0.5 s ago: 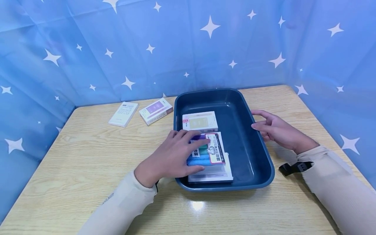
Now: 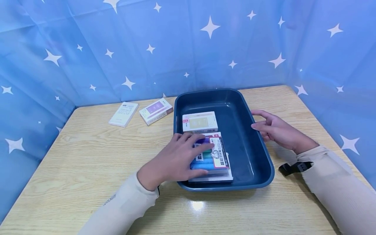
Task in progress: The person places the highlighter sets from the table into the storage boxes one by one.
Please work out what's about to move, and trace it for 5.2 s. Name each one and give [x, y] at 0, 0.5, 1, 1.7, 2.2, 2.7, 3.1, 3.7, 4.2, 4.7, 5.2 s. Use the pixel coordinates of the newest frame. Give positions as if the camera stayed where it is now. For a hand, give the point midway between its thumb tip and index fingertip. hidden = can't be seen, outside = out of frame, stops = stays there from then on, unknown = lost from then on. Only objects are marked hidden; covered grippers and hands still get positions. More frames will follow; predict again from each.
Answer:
clear pack of colorful highlighters: [203, 155] [204, 157] [205, 160] [207, 163] [208, 164] [208, 165] stops
left hand: [216, 159] [217, 163] [218, 166] [219, 169] [219, 171] [220, 172] stops

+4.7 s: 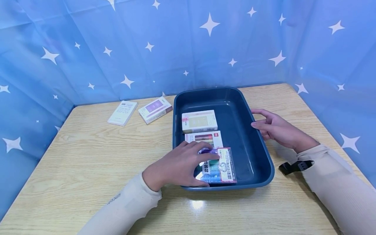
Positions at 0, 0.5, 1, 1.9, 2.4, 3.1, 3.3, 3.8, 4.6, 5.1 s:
left hand: [219, 173] [220, 173] [220, 172] [219, 171] [214, 160] [205, 146] [203, 143] [201, 139] [190, 127] [183, 118]

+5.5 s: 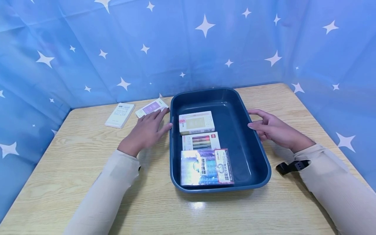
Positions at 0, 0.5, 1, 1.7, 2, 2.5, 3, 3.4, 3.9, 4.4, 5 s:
white and purple highlighter box: [152, 111] [152, 111] [152, 111] [152, 111] [152, 111] [152, 115] [153, 119] [154, 121] stops
left hand: [175, 116] [169, 113] [166, 113] [164, 113] [164, 114] [163, 118] [164, 123] [165, 126] stops

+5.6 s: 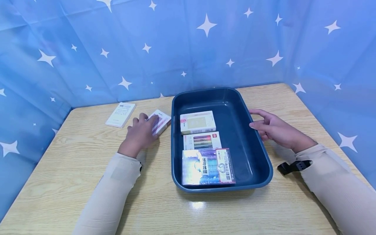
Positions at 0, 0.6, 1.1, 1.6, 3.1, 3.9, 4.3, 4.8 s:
white and purple highlighter box: [156, 124] [155, 121] [154, 116] [153, 112] [162, 112] [165, 113] stops
left hand: [162, 125] [163, 122] [160, 117] [158, 112] [167, 115] [172, 116] stops

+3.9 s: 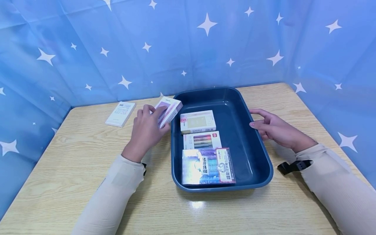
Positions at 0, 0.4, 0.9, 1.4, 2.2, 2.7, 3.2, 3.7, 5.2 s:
white and purple highlighter box: [165, 112] [165, 113] [168, 112] [172, 113] [182, 113] [188, 116] [192, 119] [196, 123] [198, 133]
left hand: [172, 115] [173, 115] [174, 116] [178, 117] [185, 119] [191, 122] [196, 126] [199, 130] [203, 140]

